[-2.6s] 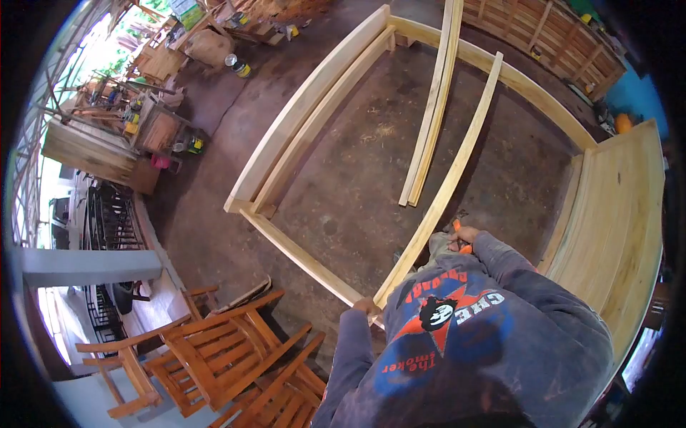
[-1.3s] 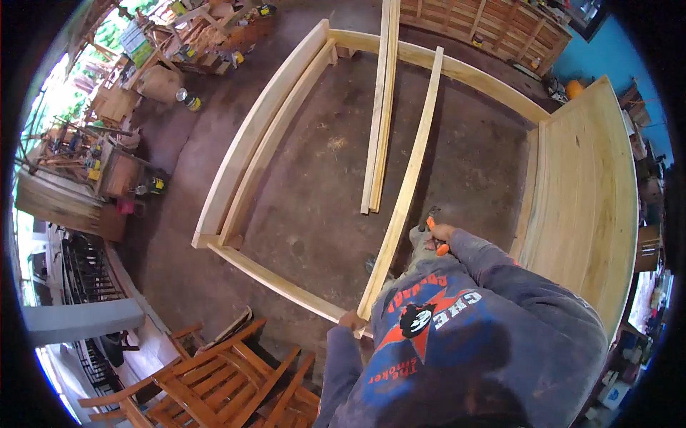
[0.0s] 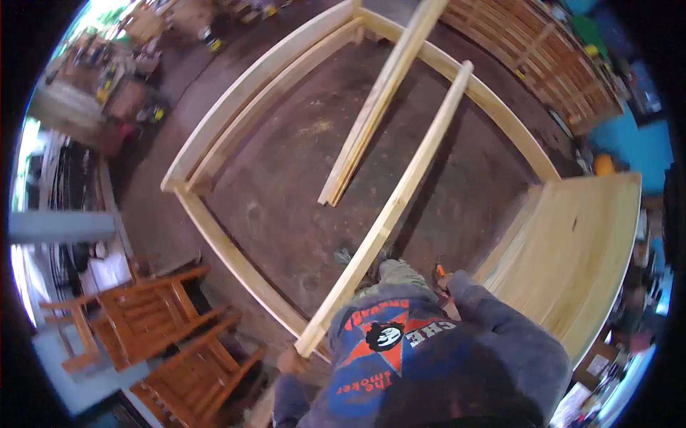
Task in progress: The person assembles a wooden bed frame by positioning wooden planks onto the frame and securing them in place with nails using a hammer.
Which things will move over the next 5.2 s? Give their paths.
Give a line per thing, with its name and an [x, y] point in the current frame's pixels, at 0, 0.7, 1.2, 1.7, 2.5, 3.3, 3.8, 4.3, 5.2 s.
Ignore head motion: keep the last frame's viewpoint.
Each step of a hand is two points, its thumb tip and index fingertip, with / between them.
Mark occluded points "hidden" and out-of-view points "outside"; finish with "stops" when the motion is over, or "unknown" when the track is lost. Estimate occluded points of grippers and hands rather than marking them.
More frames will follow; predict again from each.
orange-handled claw hammer: [441, 273] [417, 187] [379, 141] [407, 150] [402, 151] [385, 149] [383, 158] [364, 173] [230, 284]
long pale wooden slat: [399, 201] [346, 249] [359, 229] [381, 223] [371, 225] [401, 166] [352, 218] [323, 228] [308, 264]
left hand: [307, 356]/[290, 341] [288, 349]/[280, 340] [282, 356]/[272, 349] [297, 357]/[285, 350] [301, 315]/[296, 312] [292, 311]/[286, 306] [286, 297]/[283, 296] [298, 263]/[295, 263] [253, 312]/[250, 313]
right hand: [443, 286]/[447, 284] [417, 205]/[424, 211] [401, 152]/[404, 145] [418, 146]/[421, 144] [417, 147]/[421, 150] [405, 150]/[406, 151] [392, 160]/[400, 157] [376, 179]/[378, 179] [239, 288]/[239, 285]

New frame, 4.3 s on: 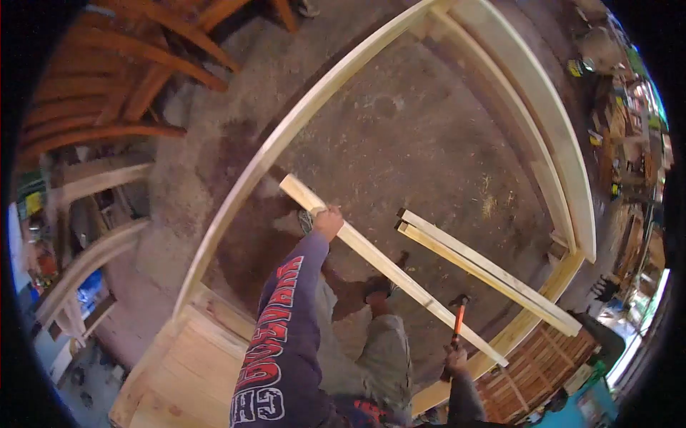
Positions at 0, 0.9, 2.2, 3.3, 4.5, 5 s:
orange-handled claw hammer: [458, 325] [294, 137] [210, 128] [202, 121] [212, 141] [210, 139]
long pale wooden slat: [394, 273] [385, 254] stops
left hand: [333, 219]/[332, 213] [236, 154]/[232, 146] [250, 147]/[254, 148] [259, 153]/[262, 155] [219, 197]/[221, 200] [223, 200]/[226, 203]
right hand: [452, 343]/[450, 342] [294, 180]/[302, 179] [215, 127]/[207, 123] [206, 124]/[204, 119] [215, 139]/[208, 134] [212, 140]/[203, 129]

